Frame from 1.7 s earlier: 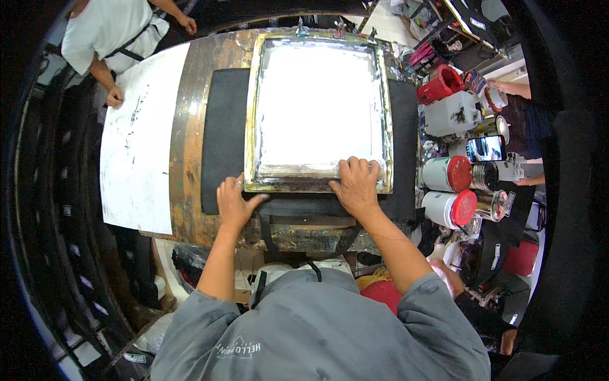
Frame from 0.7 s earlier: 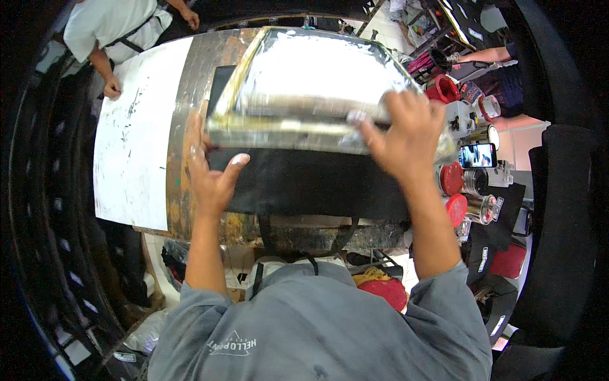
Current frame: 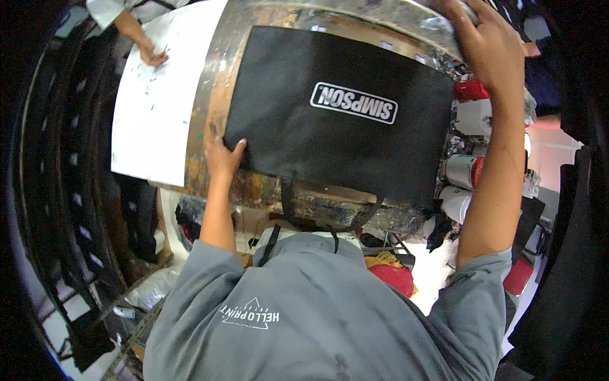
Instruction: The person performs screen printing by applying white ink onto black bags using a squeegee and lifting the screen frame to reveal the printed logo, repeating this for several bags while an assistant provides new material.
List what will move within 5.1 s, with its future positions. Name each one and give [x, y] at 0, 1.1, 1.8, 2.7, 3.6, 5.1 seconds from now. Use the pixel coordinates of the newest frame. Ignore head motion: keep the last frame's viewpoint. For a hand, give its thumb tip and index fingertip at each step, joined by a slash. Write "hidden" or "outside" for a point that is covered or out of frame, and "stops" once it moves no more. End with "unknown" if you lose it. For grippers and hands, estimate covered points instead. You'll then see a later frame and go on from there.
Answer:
wooden screen printing frame: [371, 13] [354, 13] [361, 23] [356, 84] stops
wooden squeegee: [419, 8] outside outside [344, 152] [343, 155] [344, 119]
left hand: [243, 141]/[218, 133] [228, 151]/[234, 150] [222, 164]/[215, 170] [278, 142]/[269, 137] [278, 173]/[259, 145] [292, 158]/[270, 124]
right hand: outside/[467, 22] [432, 8]/[455, 16] [423, 18]/[451, 22] [362, 174]/[362, 148] [363, 172]/[358, 151] [371, 135]/[372, 122]

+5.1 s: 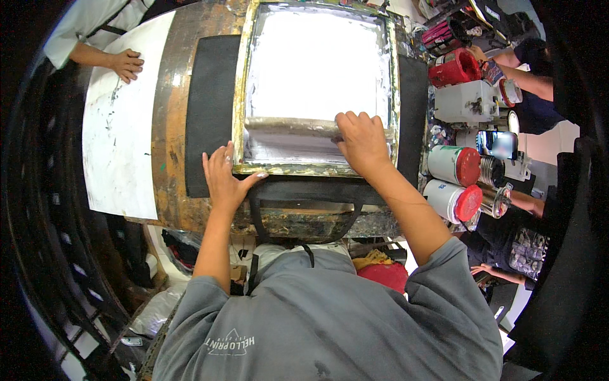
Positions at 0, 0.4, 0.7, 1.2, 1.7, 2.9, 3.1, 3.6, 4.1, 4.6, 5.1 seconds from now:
wooden squeegee: [309, 127] [312, 126] [319, 55] [315, 58] [320, 61] [315, 135] [315, 134] [311, 150] [311, 156] [316, 149] [316, 146]
left hand: [260, 176]/[231, 143] [264, 174]/[232, 144] [264, 179]/[232, 146] [285, 119]/[250, 67] [288, 67]/[278, 53] [281, 144]/[272, 129] [283, 145]/[274, 129] [255, 185]/[228, 153] [247, 182]/[228, 152] [244, 173]/[222, 144] [241, 171]/[221, 141]
right hand: [341, 141]/[341, 126] [338, 142]/[334, 119] [357, 83]/[361, 58] [352, 71]/[345, 56] [359, 76]/[358, 64] [357, 145]/[354, 131] [355, 149]/[353, 132] [348, 162]/[340, 144] [347, 174]/[338, 152] [352, 171]/[345, 145] [353, 171]/[348, 143]

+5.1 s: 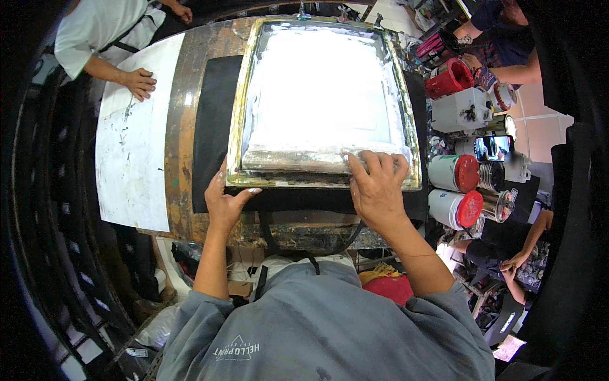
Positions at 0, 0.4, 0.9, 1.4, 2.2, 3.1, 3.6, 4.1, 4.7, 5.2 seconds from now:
wooden screen printing frame: [324, 99] [323, 96] [324, 94] [314, 50] [322, 24] [343, 3] [338, 10] [333, 16] [318, 28] [317, 9]
wooden squeegee: [320, 161] [320, 158] [322, 153] [316, 17] outside outside outside outside outside outside
black tote bag with SIMPSON logo: [311, 136] [311, 136] [311, 136] [311, 136] [307, 139] [273, 122] [194, 120] [167, 94] stops
left hand: [251, 186]/[232, 158] [255, 186]/[229, 154] [252, 179]/[224, 147] [212, 120]/[186, 102] [226, 172]/[232, 175] [124, 81]/[131, 77] [103, 122]/[99, 127] [274, 233]/[271, 229] [260, 222]/[244, 218] [268, 214]/[251, 219]
right hand: [355, 183]/[349, 157] [357, 179]/[352, 154] [362, 173]/[357, 147] [384, 24]/[406, 23] [390, 10]/outside outside outside outside outside outside

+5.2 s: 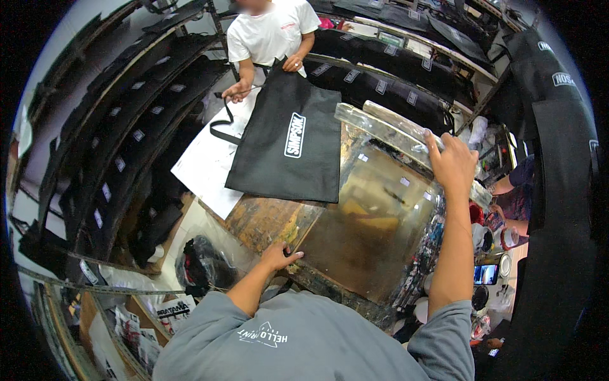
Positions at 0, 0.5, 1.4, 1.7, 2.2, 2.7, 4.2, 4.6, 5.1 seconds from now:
wooden screen printing frame: [400, 143] [397, 146] [395, 149] stops
wooden squeegee: [404, 124] [406, 128] [418, 144] [419, 147] [419, 149] [422, 151] [407, 139] [398, 135] [408, 129]
left hand: [301, 256]/[285, 254] [302, 257]/[288, 254] [253, 180]/[252, 182] [261, 185]/[260, 187] [264, 195]/[263, 196] [255, 194]/[254, 197] [266, 252]/[265, 250] [266, 270]/[264, 264] [273, 280]/[271, 275]
right hand: [429, 135]/[444, 146] [431, 140]/[447, 151] [443, 159]/[453, 163] [443, 163]/[454, 166] [442, 165]/[453, 166] [445, 166]/[456, 164] [428, 154]/[444, 161] [418, 147]/[436, 153] [437, 141]/[451, 135]

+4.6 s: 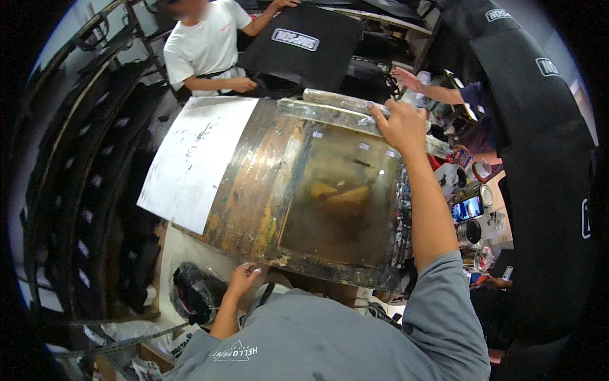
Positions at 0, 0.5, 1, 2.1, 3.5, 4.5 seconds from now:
wooden screen printing frame: [352, 121] [351, 121] [369, 123] [358, 124] [356, 113] [362, 113]
wooden squeegee: [350, 103] [359, 95] [384, 93] [365, 101] [362, 94] [368, 84]
left hand: [260, 270]/[255, 265] [269, 278]/[265, 275] [258, 325]/[256, 333] [196, 227]/[180, 224] [263, 241]/[241, 220] [278, 242]/[251, 220]
right hand: [373, 108]/[391, 110] [390, 100]/[401, 92] [396, 98]/[407, 93] [398, 106]/[411, 104] [380, 98]/[399, 102] [411, 91]/[409, 81]

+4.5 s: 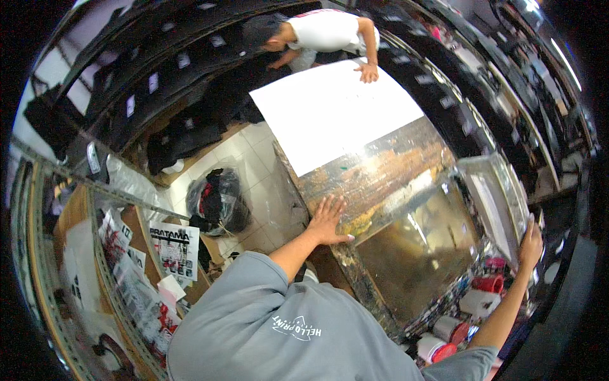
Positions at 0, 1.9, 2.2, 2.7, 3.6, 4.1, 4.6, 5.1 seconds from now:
wooden screen printing frame: [493, 210] [496, 210] [494, 210] [492, 206] [493, 206] [493, 211] [494, 206] [476, 231]
wooden squeegee: [514, 195] [516, 203] [516, 205] [514, 198] [514, 200] [516, 205] [513, 199] [465, 241]
left hand: [354, 240]/[346, 202] [316, 201]/[311, 188] [277, 178]/[280, 177] [314, 209]/[303, 211] [323, 169]/[298, 149] [347, 177]/[330, 149] [347, 236]/[345, 211] [430, 165]/[434, 198]
right hand: [532, 231]/[535, 221] [528, 225]/[530, 229] [526, 228]/[532, 230] [526, 227]/[532, 229] [527, 226]/[528, 235] [530, 229]/[530, 235] [523, 227]/[529, 233] [469, 255]/[480, 260]

